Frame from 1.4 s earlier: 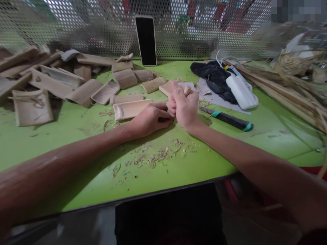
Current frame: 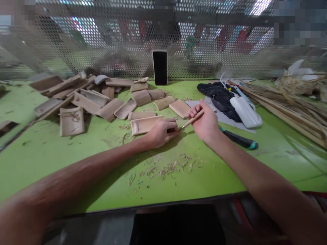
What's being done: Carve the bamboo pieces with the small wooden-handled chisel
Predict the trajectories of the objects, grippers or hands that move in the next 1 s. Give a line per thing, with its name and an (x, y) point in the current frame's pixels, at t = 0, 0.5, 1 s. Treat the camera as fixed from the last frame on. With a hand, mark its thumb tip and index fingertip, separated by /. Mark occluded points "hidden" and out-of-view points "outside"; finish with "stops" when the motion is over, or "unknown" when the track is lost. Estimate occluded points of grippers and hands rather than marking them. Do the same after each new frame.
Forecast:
small wooden-handled chisel: (192, 120) (198, 114) (194, 106)
left hand: (180, 132)/(177, 135) (180, 129)/(177, 132) (177, 120)/(172, 129)
right hand: (205, 90)/(199, 111) (211, 89)/(205, 107) (201, 92)/(196, 105)

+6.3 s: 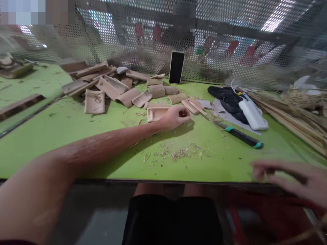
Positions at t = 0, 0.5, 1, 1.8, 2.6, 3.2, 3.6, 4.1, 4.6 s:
black and teal utility knife: (239, 135) (238, 130) (204, 109) (202, 113) (198, 114) (204, 115) (201, 120) stops
curved bamboo piece: (158, 114) (158, 114) (158, 114) (167, 111) (169, 106) (164, 108) (165, 110) stops
left hand: (191, 119)/(188, 120) (189, 117)/(188, 119) (181, 120)/(179, 123) (175, 120)/(172, 112) (177, 108)/(174, 98) (172, 113)/(171, 113) (171, 118)/(170, 115) stops

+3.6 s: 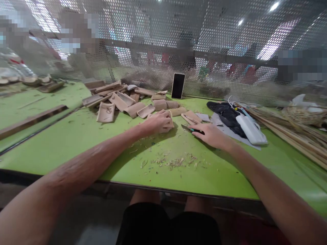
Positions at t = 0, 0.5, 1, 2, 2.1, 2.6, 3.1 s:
black and teal utility knife: (196, 131) (197, 131) (198, 130) (188, 124) (186, 124) (192, 123) (191, 125)
curved bamboo piece: (165, 121) (166, 123) (166, 122) (163, 123) (162, 122) (156, 122) (156, 122)
left hand: (170, 129)/(170, 126) (171, 129)/(170, 127) (172, 129)/(170, 127) (173, 129)/(170, 127) (172, 129)/(170, 126) (178, 129)/(181, 125) (180, 129)/(180, 132)
right hand: (193, 132)/(187, 128) (194, 131)/(188, 126) (193, 132)/(192, 132) (185, 128)/(184, 126) (185, 128)/(184, 127) (183, 127)/(186, 128) (182, 129)/(185, 129)

